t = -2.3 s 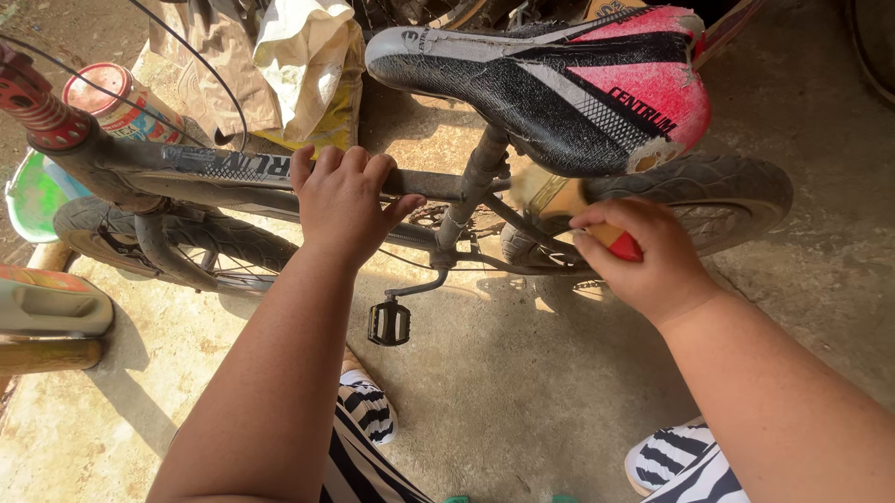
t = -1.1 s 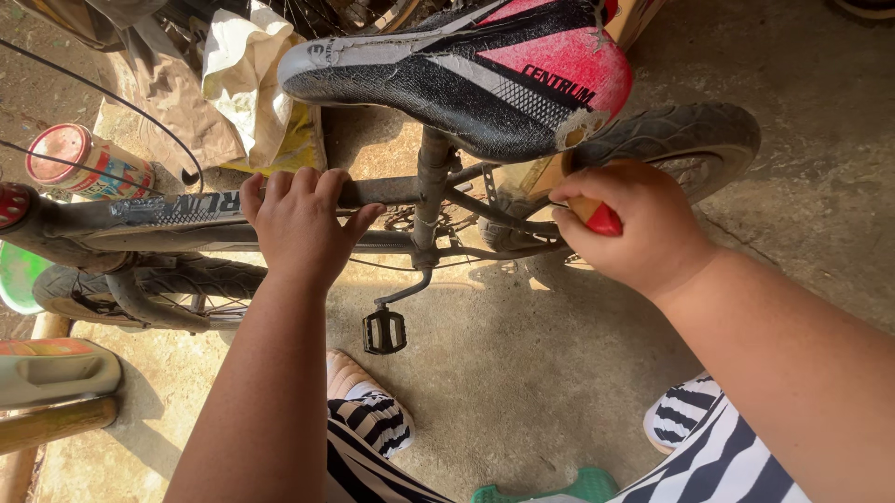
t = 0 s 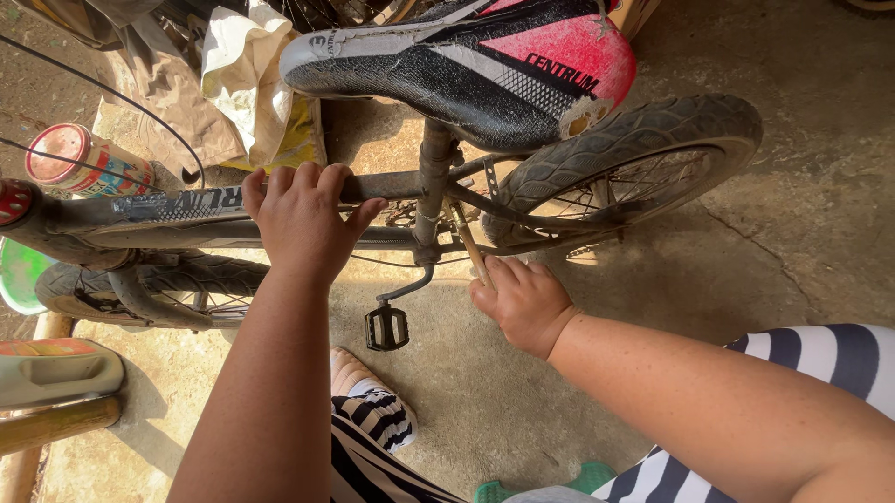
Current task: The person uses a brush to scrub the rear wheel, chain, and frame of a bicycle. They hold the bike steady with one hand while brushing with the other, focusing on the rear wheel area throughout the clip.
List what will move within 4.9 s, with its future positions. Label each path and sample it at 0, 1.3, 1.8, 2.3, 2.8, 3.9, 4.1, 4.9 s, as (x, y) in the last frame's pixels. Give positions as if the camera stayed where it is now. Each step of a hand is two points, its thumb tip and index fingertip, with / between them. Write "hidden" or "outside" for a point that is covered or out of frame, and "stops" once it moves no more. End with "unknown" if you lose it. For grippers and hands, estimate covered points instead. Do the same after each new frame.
wooden paintbrush with red handle tip: (471, 249) (492, 233) (460, 243) (446, 277) (456, 259) (465, 247) (431, 269) (451, 227)
left hand: (384, 205)/(340, 178) (380, 202)/(338, 173) (376, 203)/(333, 177) (373, 204)/(332, 193) (375, 202)/(333, 189) (378, 197)/(335, 175) (378, 199)/(333, 179) (369, 206)/(323, 192)
right hand: (490, 296)/(477, 281) (481, 281)/(491, 260) (465, 305)/(463, 277) (488, 345)/(472, 337) (468, 314)/(464, 307) (488, 305)/(477, 299) (460, 321)/(466, 313) (452, 251)/(458, 248)

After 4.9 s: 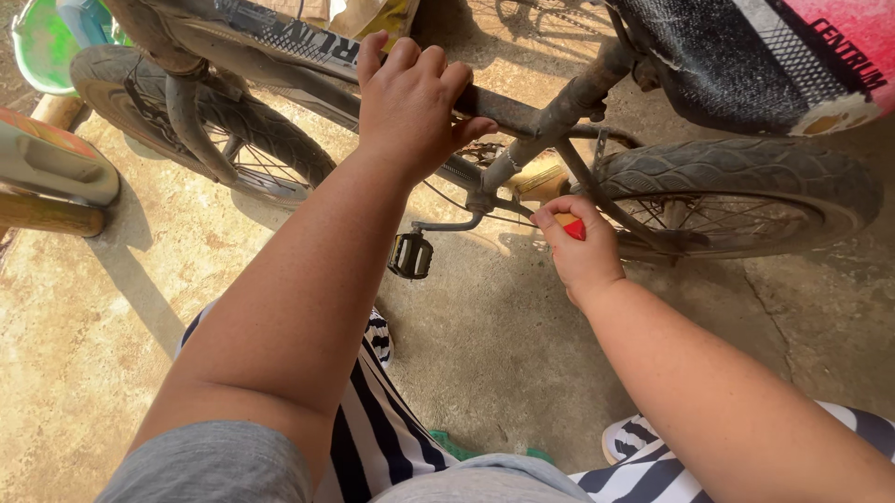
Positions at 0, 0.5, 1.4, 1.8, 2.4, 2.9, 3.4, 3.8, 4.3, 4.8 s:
wooden paintbrush with red handle tip: (548, 193) (524, 206) (517, 214) (511, 217) (538, 249) (600, 264) (645, 272) (624, 266) (631, 270) (660, 260)
left hand: (492, 131)/(456, 94) (492, 126)/(458, 82) (494, 125)/(462, 87) (495, 128)/(461, 85) (492, 122)/(459, 86) (488, 119)/(457, 71) (485, 120)/(447, 86) (491, 120)/(461, 80) (492, 118)/(462, 84) (494, 121)/(469, 67)
right hand: (538, 216)/(542, 217) (510, 228)/(519, 224) (503, 251)/(511, 241) (494, 258)/(503, 247) (539, 299)/(541, 288) (571, 305)/(581, 298) (627, 318)/(628, 318) (624, 333)/(615, 324) (628, 345)/(616, 328) (644, 322)/(637, 308)

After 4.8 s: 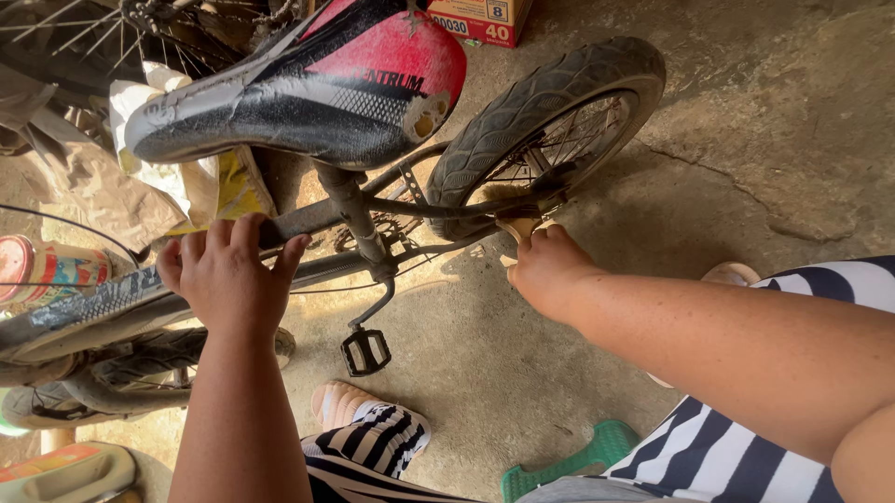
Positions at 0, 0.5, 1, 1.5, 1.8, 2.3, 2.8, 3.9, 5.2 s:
wooden paintbrush with red handle tip: (520, 228) (516, 219) (501, 224) (494, 236) (501, 224) (485, 263) (601, 208) (577, 178) (538, 178)
left hand: (306, 240)/(255, 221) (305, 240)/(256, 222) (307, 242)/(257, 223) (302, 242)/(258, 228) (300, 241)/(254, 227) (300, 242)/(251, 226) (291, 244)/(241, 239) (294, 242)/(248, 226) (296, 240)/(244, 230)
right hand: (546, 283)/(536, 274) (542, 272)/(531, 265) (528, 272)/(506, 269) (528, 289)/(505, 287) (521, 281)/(505, 271) (525, 327)/(510, 326) (587, 223)/(599, 219) (599, 146)/(608, 151) (556, 160)/(563, 168)

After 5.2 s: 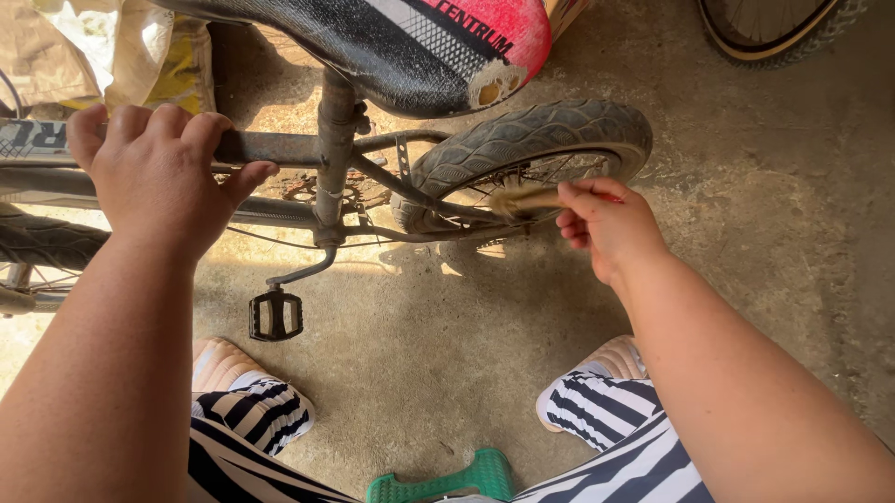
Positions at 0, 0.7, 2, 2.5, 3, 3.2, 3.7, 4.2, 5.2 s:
wooden paintbrush with red handle tip: (541, 198) (550, 187) (580, 208) (585, 198) (573, 216) (557, 183) (574, 202) (556, 200) (526, 207)
right hand: (565, 188)/(567, 198) (591, 167)/(586, 188) (605, 179)/(600, 199) (615, 174)/(613, 184) (595, 190)/(599, 201) (593, 170)/(590, 179) (595, 183)/(597, 191) (570, 196)/(572, 199) (542, 197)/(545, 203)

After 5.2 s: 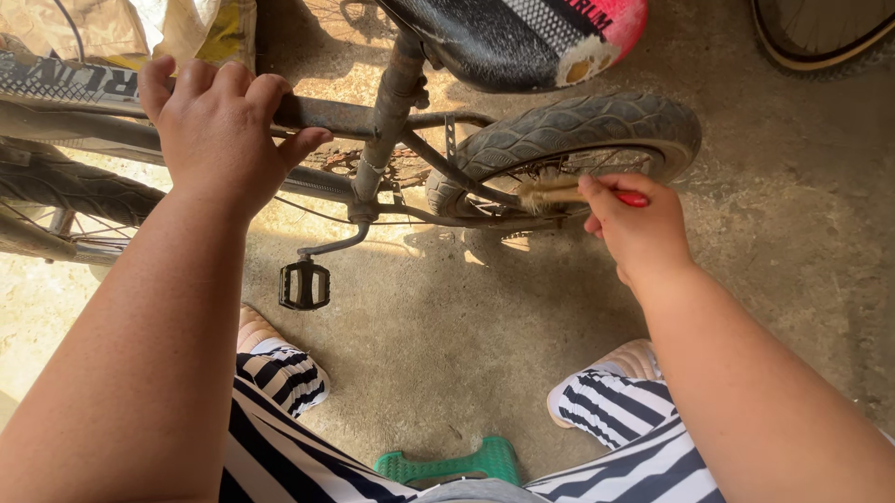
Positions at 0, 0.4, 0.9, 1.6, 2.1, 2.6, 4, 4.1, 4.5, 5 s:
wooden paintbrush with red handle tip: (566, 194) (606, 168) (682, 171) (643, 191) (634, 188) (633, 196) (671, 183) (653, 183) (673, 208) (623, 200)
left hand: (319, 141)/(272, 106) (324, 135)/(273, 100) (322, 131)/(272, 98) (312, 126)/(260, 88) (310, 124)/(261, 98) (310, 127)/(258, 102) (280, 136)/(245, 115) (282, 136)/(246, 114) stops
right hand: (585, 185)/(586, 191) (645, 151)/(637, 170) (706, 140)/(699, 175) (688, 182)/(662, 192) (662, 187)/(640, 198) (673, 198)/(643, 212) (697, 189)/(685, 189) (672, 193)/(662, 196) (707, 196)/(687, 208) (661, 184)/(642, 198)

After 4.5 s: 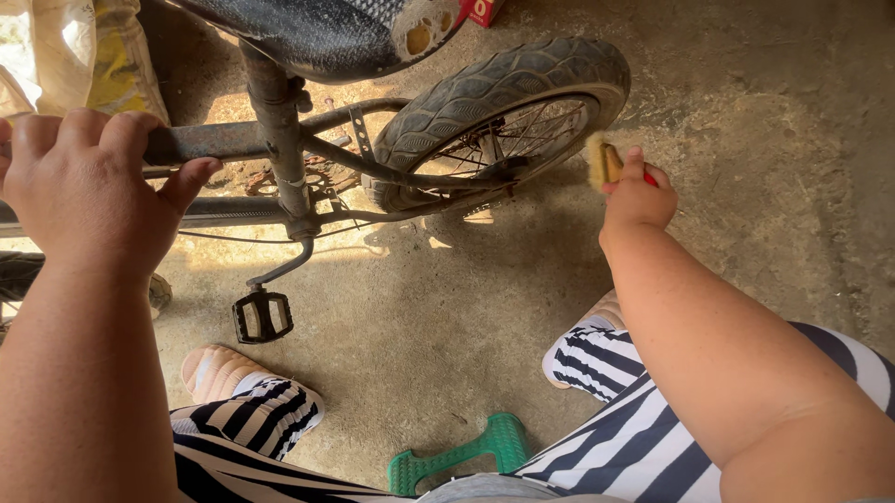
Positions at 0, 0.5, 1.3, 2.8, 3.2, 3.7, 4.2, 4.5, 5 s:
wooden paintbrush with red handle tip: (608, 165) (559, 168) (554, 169) (554, 172) (561, 179) (570, 158) (579, 149) (571, 153) (568, 156)
left hand: (198, 181)/(142, 163) (197, 187)/(141, 166) (191, 189)/(136, 162) (189, 186)/(139, 159) (191, 181)/(137, 162) (186, 176)/(123, 167) stops
right hand: (636, 146)/(622, 162) (591, 144)/(578, 162) (589, 151)/(575, 167) (590, 155)/(575, 169) (595, 151)/(582, 173) (583, 138)/(576, 160) (603, 136)/(594, 149) (587, 138)/(581, 153) (585, 145)/(576, 159)

